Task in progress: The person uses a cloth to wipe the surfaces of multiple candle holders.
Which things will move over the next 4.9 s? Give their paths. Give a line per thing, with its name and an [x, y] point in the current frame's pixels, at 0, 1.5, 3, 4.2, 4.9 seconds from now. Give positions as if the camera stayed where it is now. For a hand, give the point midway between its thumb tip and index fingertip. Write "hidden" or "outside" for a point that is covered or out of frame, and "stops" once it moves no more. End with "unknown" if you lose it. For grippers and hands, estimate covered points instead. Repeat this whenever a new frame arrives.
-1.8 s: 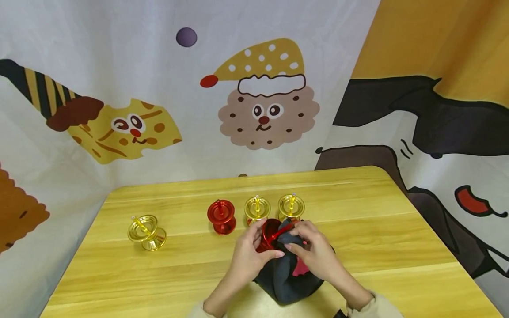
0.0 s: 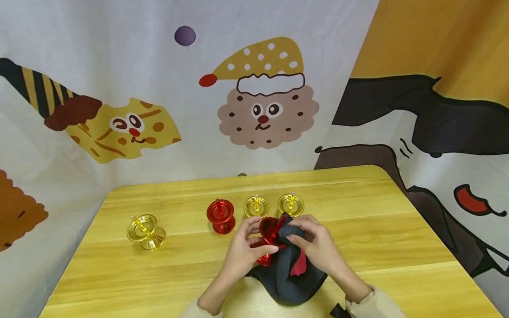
red candle holder: [269, 238] [274, 231] [277, 230] [273, 235] [274, 236]
left hand: [272, 232] [273, 232] [276, 238] [279, 240] [275, 242]

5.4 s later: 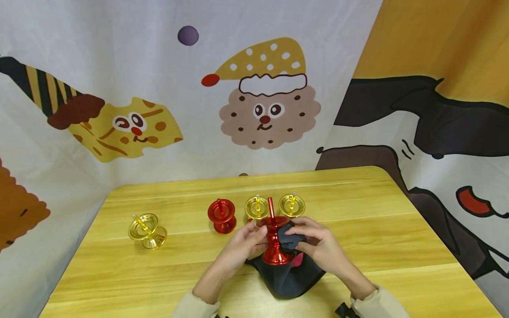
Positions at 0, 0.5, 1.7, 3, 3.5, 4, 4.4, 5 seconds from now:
red candle holder: [274, 238] [263, 238] [185, 219] stops
gold candle holder: [147, 231] [147, 231] [147, 231] [147, 231] [158, 241] [222, 241] [257, 249] [264, 243]
dark gray and pink cloth: [290, 266] [292, 262] [301, 258] [301, 259] [301, 259] [290, 266] [289, 268] [289, 271]
left hand: [271, 230] [258, 229] [180, 216] [137, 228] [153, 233] [221, 233] [260, 242] [272, 241]
right hand: [292, 241] [300, 241] [330, 239] [330, 245] [324, 240] [291, 235] [280, 235] [277, 246]

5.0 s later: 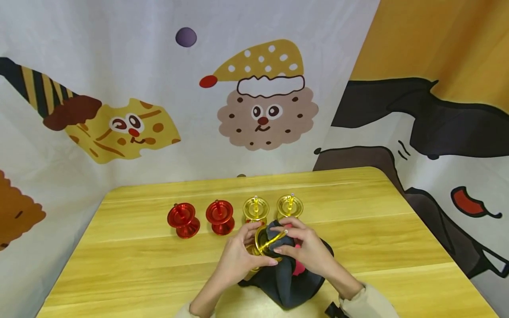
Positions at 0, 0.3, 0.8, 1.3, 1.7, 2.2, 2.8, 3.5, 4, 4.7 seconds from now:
gold candle holder: [262, 245] [260, 245] [262, 245] [265, 247] [266, 249] [269, 242] [269, 244] [268, 241] [273, 245] [273, 249]
dark gray and pink cloth: [288, 272] [287, 272] [291, 267] [290, 268] [289, 271] [299, 257] [291, 261] [289, 262] [296, 261] [297, 262]
right hand: [275, 247] [275, 245] [286, 234] [278, 238] [279, 246] [296, 226] [285, 243] [285, 235] [284, 232] [286, 229]

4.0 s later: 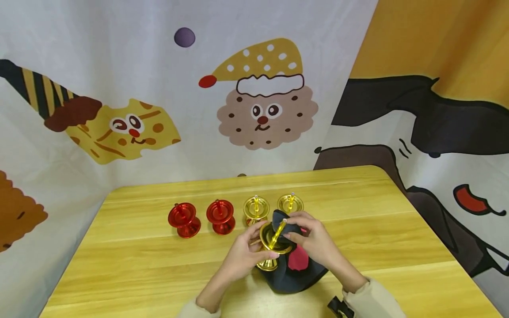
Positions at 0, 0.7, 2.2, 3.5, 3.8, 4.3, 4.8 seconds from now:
gold candle holder: [273, 244] [273, 248] [270, 231] [270, 230] [267, 232] [271, 231] [268, 237]
dark gray and pink cloth: [296, 261] [298, 261] [288, 258] stops
left hand: [274, 236] [275, 236] [278, 236] [274, 234] [273, 234] [272, 235] [261, 234]

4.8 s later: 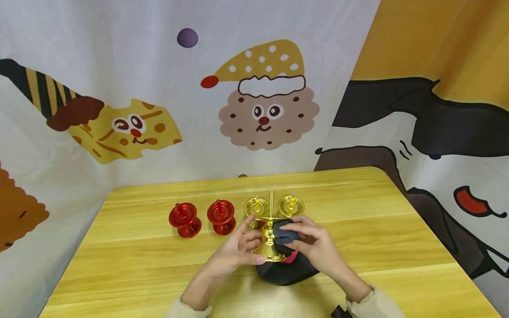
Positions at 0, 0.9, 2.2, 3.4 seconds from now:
gold candle holder: [269, 238] [248, 244] [150, 232] [152, 227]
dark gray and pink cloth: [288, 260] [289, 256] [339, 225] [337, 226]
left hand: [262, 234] [242, 235] [138, 227] [141, 225]
right hand: [284, 238] [299, 242] [358, 197] [333, 215]

